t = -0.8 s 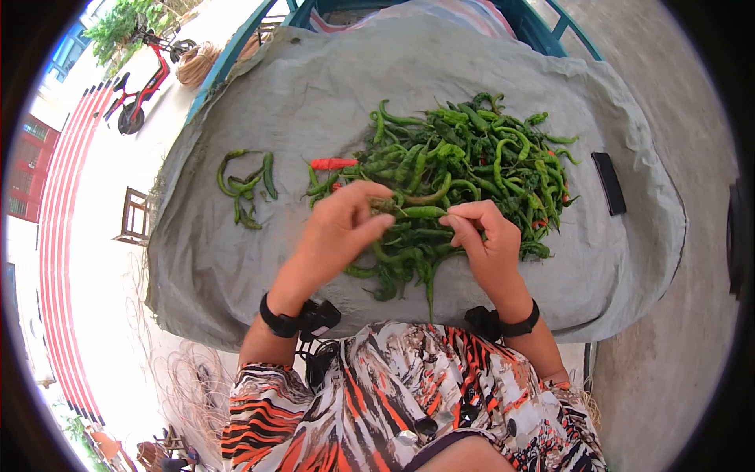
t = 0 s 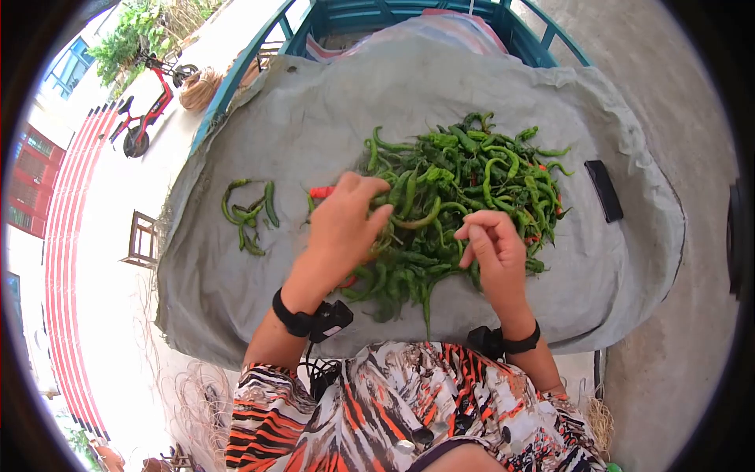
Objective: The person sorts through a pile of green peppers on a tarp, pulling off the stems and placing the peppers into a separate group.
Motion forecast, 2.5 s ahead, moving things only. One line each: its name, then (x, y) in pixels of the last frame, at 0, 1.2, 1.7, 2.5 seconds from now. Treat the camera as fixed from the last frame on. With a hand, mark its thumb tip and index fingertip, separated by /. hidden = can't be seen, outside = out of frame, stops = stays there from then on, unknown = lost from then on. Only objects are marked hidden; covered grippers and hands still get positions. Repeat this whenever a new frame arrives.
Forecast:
long light green pepper: hidden (414, 210) (416, 221) (425, 195)
left hand: (386, 210)/(381, 186) (393, 188)/(396, 185) (382, 185)/(386, 165) (406, 220)/(405, 203)
right hand: (474, 229)/(467, 219) (438, 234)/(438, 215) (441, 245)/(440, 234) (466, 222)/(456, 215)

